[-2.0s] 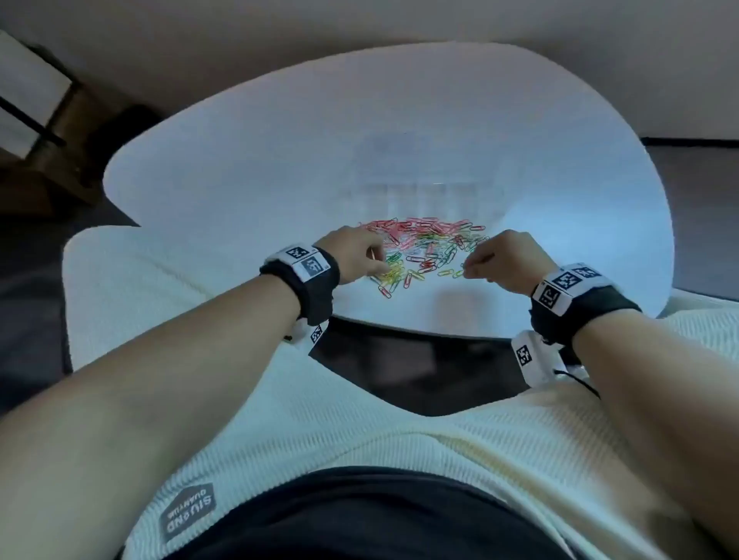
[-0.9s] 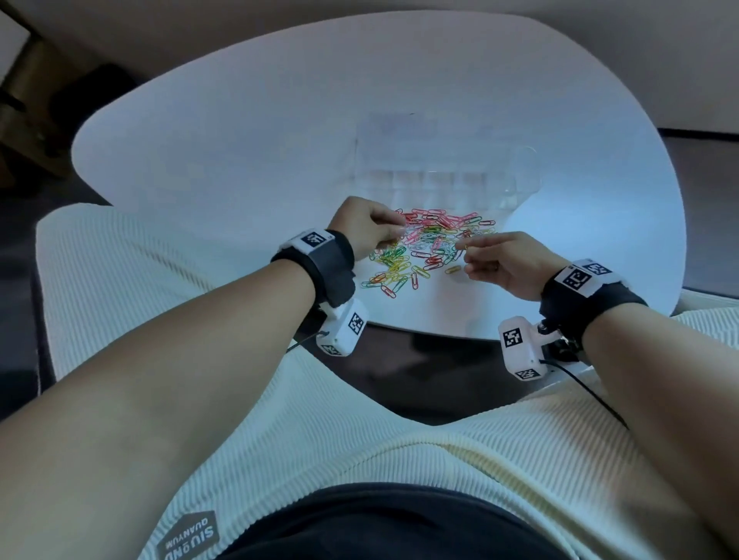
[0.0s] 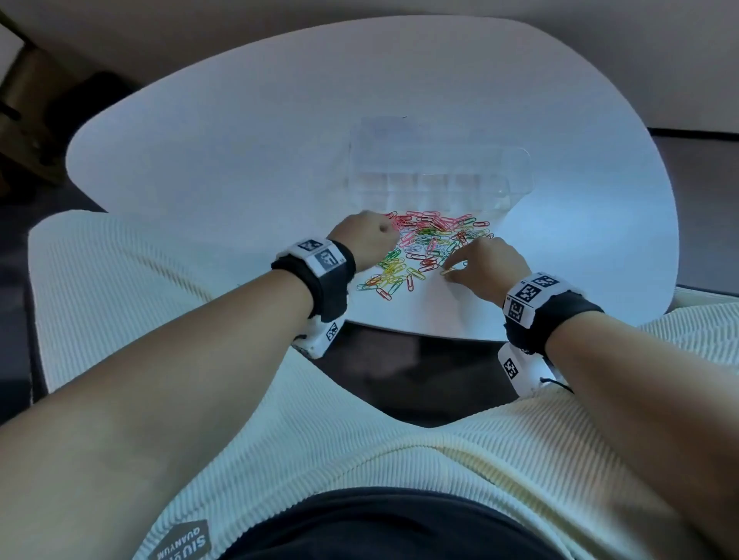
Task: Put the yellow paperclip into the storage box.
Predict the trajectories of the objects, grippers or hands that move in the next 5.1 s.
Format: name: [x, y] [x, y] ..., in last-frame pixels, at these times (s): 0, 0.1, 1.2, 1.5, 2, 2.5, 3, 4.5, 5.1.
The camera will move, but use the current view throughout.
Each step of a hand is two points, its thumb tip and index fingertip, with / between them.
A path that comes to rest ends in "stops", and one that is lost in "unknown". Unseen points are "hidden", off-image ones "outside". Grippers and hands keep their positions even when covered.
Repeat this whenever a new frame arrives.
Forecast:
small bunch of yellow paperclips: hidden hidden hidden [406, 223] [443, 150] [501, 146] [484, 177] [497, 178] [497, 178]
small bunch of yellow paperclips: [446, 271] [448, 269] [483, 243] [494, 235] [521, 207] [547, 180] hidden [504, 192] [504, 192]
left hand: [388, 234]/[388, 250] [393, 259]/[392, 260] [395, 253]/[391, 252] [403, 229]/[385, 217] [442, 163]/[432, 139] [509, 141]/[531, 132] [515, 136]/[515, 151] [393, 266]/[397, 266] [383, 274]/[391, 273]
right hand: [446, 270]/[444, 265] [446, 270]/[445, 270] [469, 248]/[478, 249] [490, 226]/[500, 223] [540, 202]/[533, 199] [546, 157]/[558, 141] [555, 116]/[535, 140] [422, 273]/[419, 275] [433, 267]/[431, 266]

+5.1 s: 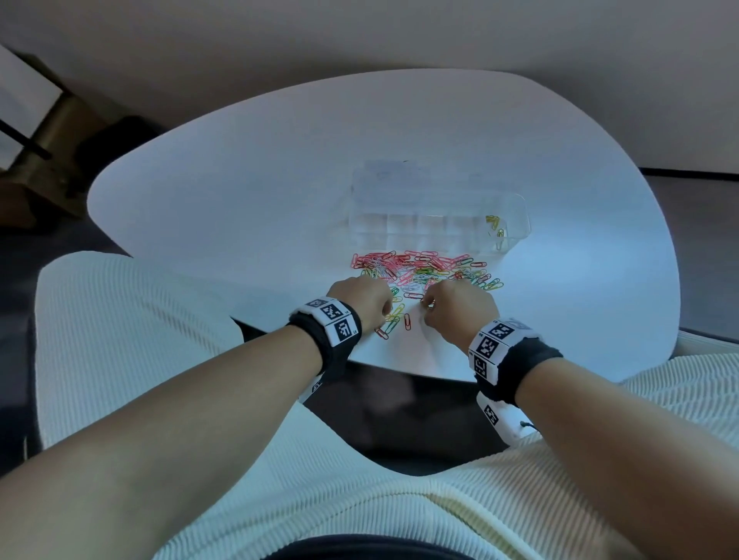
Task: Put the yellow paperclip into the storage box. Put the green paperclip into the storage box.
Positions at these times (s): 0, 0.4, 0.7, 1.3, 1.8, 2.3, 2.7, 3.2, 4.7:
yellow paperclip: hidden [396, 307] hidden hidden hidden hidden [500, 207] [499, 206] hidden
left hand: [380, 314]/[388, 312] [381, 303]/[396, 297] [392, 291]/[403, 292] [381, 263]/[370, 276] [392, 276]/[398, 299] [407, 280]/[423, 276] [495, 215]/[499, 206] [501, 208]/[507, 198] [395, 315]/[401, 308]
right hand: [430, 307]/[428, 305] [432, 288]/[426, 296] [454, 298]/[443, 296] [420, 305]/[418, 306] [422, 312]/[436, 310] [442, 269]/[455, 286] [549, 206]/[552, 208] [537, 166]/[526, 190] [470, 303]/[466, 301]

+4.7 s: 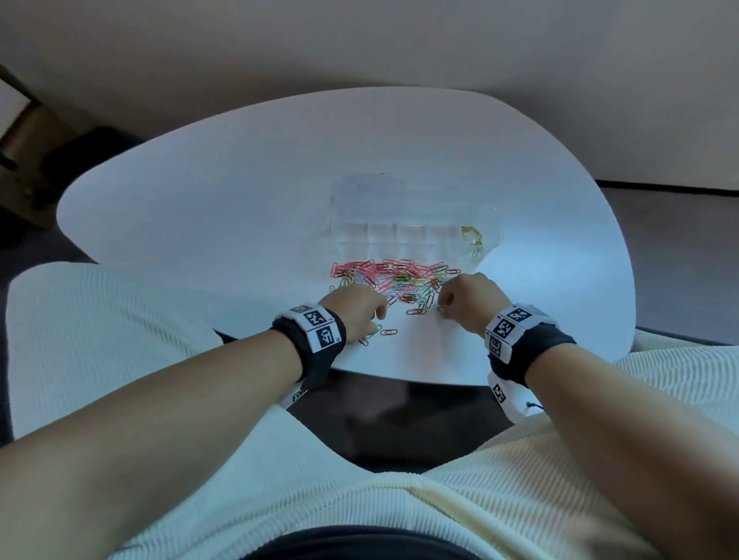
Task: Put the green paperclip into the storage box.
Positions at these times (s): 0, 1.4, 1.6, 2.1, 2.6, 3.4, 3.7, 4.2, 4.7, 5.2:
green paperclip: [441, 308] hidden hidden hidden hidden hidden hidden hidden [467, 309] hidden
left hand: [375, 321]/[381, 315] [349, 264]/[359, 263] [350, 272]/[360, 275] [368, 295]/[369, 297] [367, 297]/[374, 295] [373, 292]/[373, 293] [368, 289]/[375, 288] [368, 298]/[367, 300] [387, 257]/[371, 273] [406, 250]/[422, 259]
right hand: [446, 308]/[442, 307] [448, 312]/[442, 296] [446, 316]/[440, 298] [443, 290]/[438, 295] [428, 301]/[416, 298] [428, 300]/[437, 298] [445, 275]/[453, 278] [448, 269]/[442, 271] [453, 301]/[452, 306] [488, 251]/[493, 251]

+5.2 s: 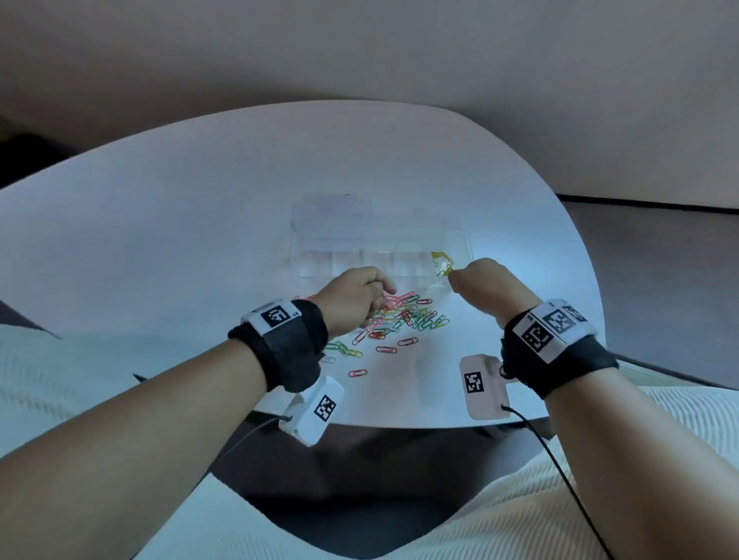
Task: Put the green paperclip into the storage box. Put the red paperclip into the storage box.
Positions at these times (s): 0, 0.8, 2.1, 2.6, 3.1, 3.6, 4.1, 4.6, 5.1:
left hand: [374, 287]/[391, 297] [417, 220]/[414, 230] [365, 371]/[370, 363] [359, 377]/[373, 376] [334, 320]/[330, 335] [329, 388]/[336, 369] [323, 382]/[325, 381] [324, 384]/[320, 378] [353, 306]/[347, 301]
right hand: [461, 286]/[466, 287] [455, 233]/[448, 231] [408, 317]/[407, 316] [417, 345]/[404, 341] [422, 338]/[411, 332] [386, 351]/[388, 348] [392, 366]/[410, 362] [389, 361]/[405, 375] [400, 305]/[394, 307]

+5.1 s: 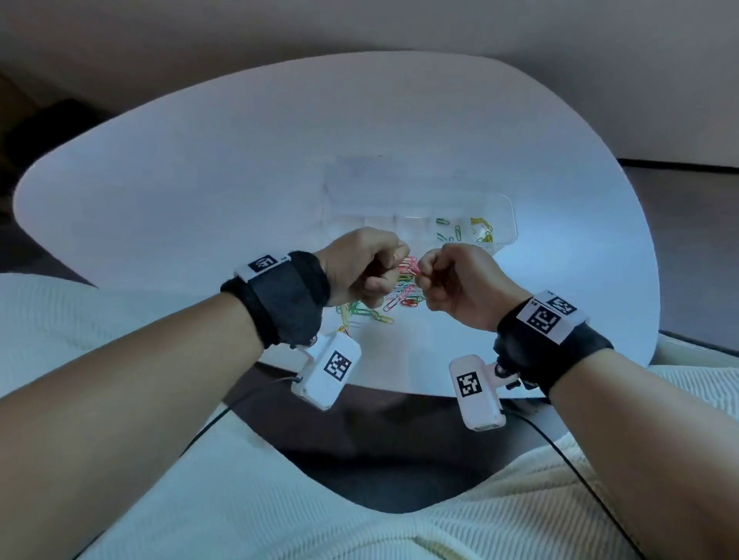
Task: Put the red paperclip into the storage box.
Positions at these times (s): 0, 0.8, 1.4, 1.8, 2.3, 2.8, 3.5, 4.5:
left hand: [390, 268]/[384, 262] [417, 191]/[424, 207] [407, 199]/[419, 202] [360, 291]/[370, 282] [374, 318]/[393, 305] [382, 316]/[385, 315] [378, 309]/[388, 303] [382, 311]/[383, 312]
right hand: [437, 270]/[431, 272] [457, 177]/[450, 195] [454, 190]/[437, 187] [423, 272]/[409, 272] [431, 303]/[406, 296] [420, 317]/[418, 313] [426, 308]/[415, 307] [472, 275]/[467, 273]

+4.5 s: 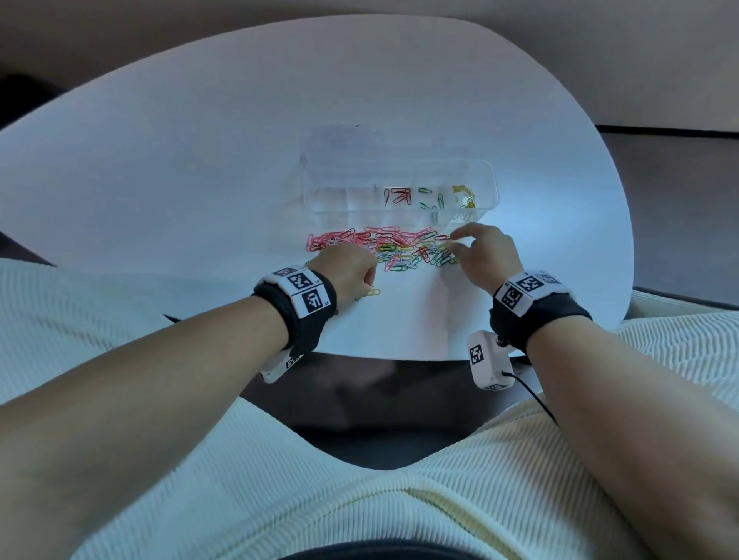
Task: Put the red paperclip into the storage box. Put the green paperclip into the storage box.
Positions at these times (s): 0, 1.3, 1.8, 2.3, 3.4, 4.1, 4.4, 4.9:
left hand: [366, 282]/[368, 283] [413, 242]/[411, 250] [396, 240]/[387, 232] [365, 217]/[367, 195] [414, 161]/[411, 181] [336, 269]/[343, 269] [347, 291]/[357, 281] [356, 285]/[356, 285]
right hand: [454, 241]/[449, 241] [500, 182]/[493, 187] [444, 216]/[445, 223] [440, 195]/[444, 203] [486, 138]/[467, 144] [415, 253]/[410, 244] [426, 266]/[417, 269] [436, 266]/[437, 260]

